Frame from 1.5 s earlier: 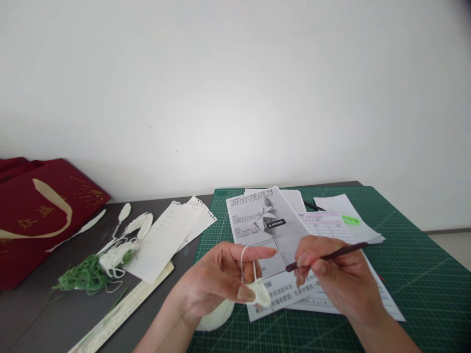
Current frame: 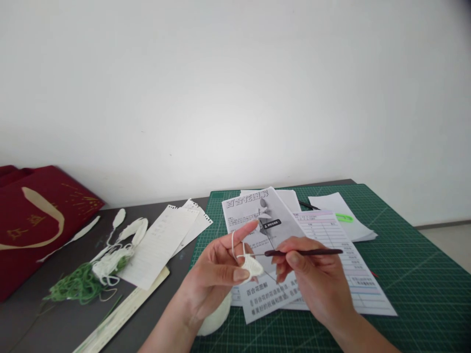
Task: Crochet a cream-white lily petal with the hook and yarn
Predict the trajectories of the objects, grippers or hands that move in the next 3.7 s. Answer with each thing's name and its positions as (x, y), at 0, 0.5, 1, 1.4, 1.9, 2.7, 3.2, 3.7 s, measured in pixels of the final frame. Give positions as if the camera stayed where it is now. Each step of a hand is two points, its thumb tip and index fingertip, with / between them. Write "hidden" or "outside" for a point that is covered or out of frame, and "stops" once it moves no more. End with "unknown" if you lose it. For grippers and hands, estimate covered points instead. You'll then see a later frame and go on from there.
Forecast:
dark-handled crochet hook: (296, 253) (304, 255) (306, 264) (306, 261) (284, 244) (297, 275) (288, 252) (303, 261)
cream-white crocheted petal: (252, 267) (248, 287) (248, 308) (250, 320) (258, 266) (253, 267) (257, 288) (260, 307)
left hand: (250, 277)/(258, 229) (243, 298)/(260, 236) (240, 322)/(265, 256) (244, 335)/(270, 268) (261, 273)/(263, 236) (254, 274)/(255, 221) (256, 303)/(264, 235) (257, 323)/(274, 255)
right hand: (289, 256)/(284, 250) (299, 259)/(294, 256) (306, 270)/(299, 271) (305, 260)/(300, 265) (280, 238)/(274, 241) (280, 275)/(272, 268) (285, 252)/(279, 256) (299, 264)/(291, 271)

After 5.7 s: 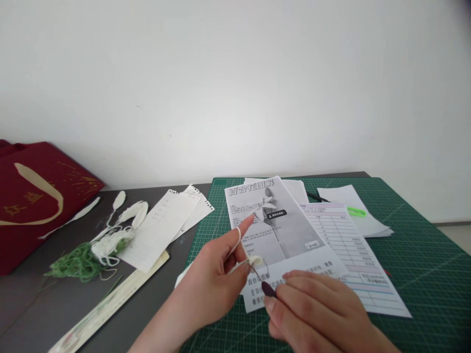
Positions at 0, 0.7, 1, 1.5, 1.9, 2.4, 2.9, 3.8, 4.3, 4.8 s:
dark-handled crochet hook: (271, 292) (281, 275) (274, 271) (340, 263) (305, 240) (296, 286) (328, 258) (307, 237) (296, 287) (316, 255)
cream-white crocheted petal: (255, 262) (260, 252) (260, 242) (265, 259) (267, 255) (269, 245) (259, 264) (264, 257) (268, 246) (259, 267)
left hand: (257, 266)/(262, 231) (258, 260)/(254, 214) (251, 248)/(232, 202) (262, 263)/(262, 267) (270, 262)/(268, 225) (267, 251)/(258, 210) (254, 278)/(262, 215) (262, 265)/(263, 220) (270, 252)/(258, 209) (254, 282)/(264, 217)
right hand: (274, 329)/(251, 316) (288, 303)/(269, 290) (285, 295)/(266, 285) (320, 262)/(311, 258) (299, 235)/(290, 236) (293, 285)/(276, 276) (316, 262)/(310, 256) (299, 232)/(291, 231) (288, 285)/(273, 268) (310, 258)/(302, 251)

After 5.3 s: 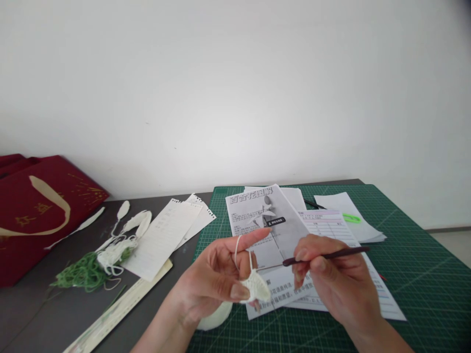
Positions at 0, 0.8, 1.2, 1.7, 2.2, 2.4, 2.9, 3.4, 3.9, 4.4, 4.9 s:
dark-handled crochet hook: (315, 257) (294, 244) (297, 242) (294, 285) (300, 258) (300, 258) (316, 265) (321, 269) (312, 261) (311, 261) (315, 267)
cream-white crocheted petal: (256, 287) (265, 277) (268, 266) (264, 256) (267, 285) (271, 302) (270, 311) (271, 312) (270, 310) stops
left hand: (246, 301)/(268, 236) (263, 283)/(271, 243) (268, 277)/(269, 231) (267, 265)/(265, 240) (265, 299)/(270, 232) (268, 314)/(280, 247) (266, 324)/(283, 256) (266, 327)/(283, 257) (264, 324)/(280, 255) (263, 326)/(285, 261) (262, 322)/(282, 257)
right hand: (313, 260)/(305, 256) (294, 236)/(288, 241) (295, 236)/(287, 242) (283, 283)/(272, 266) (300, 257)/(291, 256) (303, 252)/(296, 260) (319, 263)/(306, 274) (323, 272)/(308, 277) (316, 255)/(308, 265) (314, 253)/(308, 266) (317, 262)/(306, 273)

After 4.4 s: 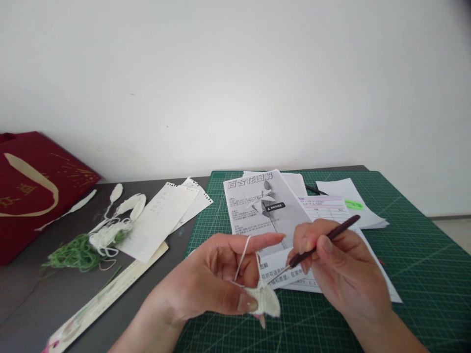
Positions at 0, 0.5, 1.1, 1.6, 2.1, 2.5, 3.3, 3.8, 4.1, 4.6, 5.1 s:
dark-handled crochet hook: (316, 246) (321, 252) (320, 252) (345, 280) (266, 270) (300, 272) (328, 281) (312, 227) (309, 233) (286, 266) (316, 250)
cream-white crocheted petal: (266, 300) (264, 298) (265, 300) (263, 283) (254, 241) (258, 234) (261, 237) (267, 246) (263, 237) (263, 232) (259, 254)
left hand: (259, 314)/(285, 245) (258, 309)/(282, 241) (260, 311)/(284, 241) (264, 291)/(279, 235) (254, 251)/(253, 262) (256, 240)/(248, 203) (260, 243)/(261, 229) (266, 252)/(269, 215) (267, 242)/(262, 208) (263, 236)/(252, 197) (257, 264)/(264, 206)
right hand: (319, 238)/(311, 252) (322, 248)/(310, 259) (325, 249)/(312, 260) (320, 293)/(303, 289) (273, 303)/(260, 296) (293, 270)/(274, 259) (299, 273)/(290, 269) (310, 219)/(300, 227) (293, 233)/(287, 228) (287, 276)/(268, 261) (302, 254)/(296, 248)

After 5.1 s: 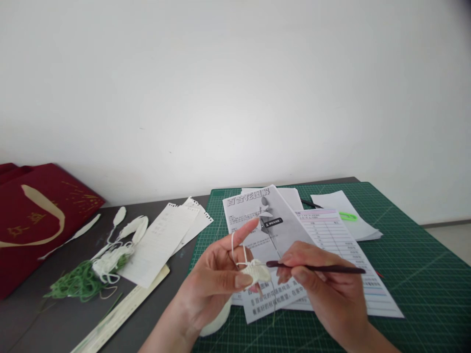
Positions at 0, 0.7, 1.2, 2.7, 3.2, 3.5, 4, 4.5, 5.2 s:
dark-handled crochet hook: (305, 267) (312, 264) (315, 268) (302, 266) (301, 261) (301, 257) (305, 260) (311, 269) (314, 265)
cream-white crocheted petal: (256, 273) (252, 297) (253, 307) (255, 252) (256, 263) (252, 274) (247, 296) (247, 315) (256, 299)
left hand: (254, 282)/(260, 225) (240, 308)/(267, 245) (240, 316)/(272, 254) (257, 254)/(258, 231) (253, 275)/(262, 226) (244, 289)/(261, 235) (234, 306)/(263, 253) (231, 328)/(265, 270) (256, 313)/(273, 267)
right hand: (294, 271)/(288, 265) (311, 269)/(302, 270) (316, 277)/(304, 279) (285, 266)/(278, 253) (288, 265)/(287, 259) (296, 261)/(291, 252) (303, 266)/(298, 262) (311, 277)/(302, 279) (314, 273)/(305, 272)

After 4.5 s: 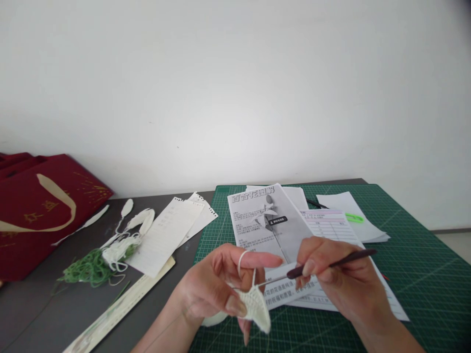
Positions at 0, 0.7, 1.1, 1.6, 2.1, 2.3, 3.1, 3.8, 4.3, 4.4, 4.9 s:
dark-handled crochet hook: (320, 266) (323, 262) (318, 260) (317, 266) (305, 250) (292, 243) (285, 242) (285, 244) (292, 244) (292, 246) (305, 245)
cream-white crocheted petal: (255, 307) (265, 292) (264, 294) (253, 316) (259, 288) (266, 265) (259, 248) (259, 253) (267, 257) (258, 253) (264, 261)
left hand: (241, 318)/(272, 265) (266, 305)/(282, 262) (268, 293)/(274, 251) (264, 330)/(283, 269) (270, 291)/(279, 254) (273, 264)/(268, 227) (269, 246)/(254, 215) (270, 250)/(255, 218) (267, 243)/(257, 219) (274, 252)/(260, 218) (260, 260)/(267, 238)
right hand: (321, 274)/(311, 275) (323, 270)/(314, 268) (317, 266)/(310, 267) (317, 273)/(308, 273) (305, 244)/(299, 250) (289, 236)/(281, 239) (270, 253)/(272, 238) (269, 251)/(272, 243) (267, 253)/(274, 245) (268, 253)/(275, 246) (280, 255)/(290, 245)

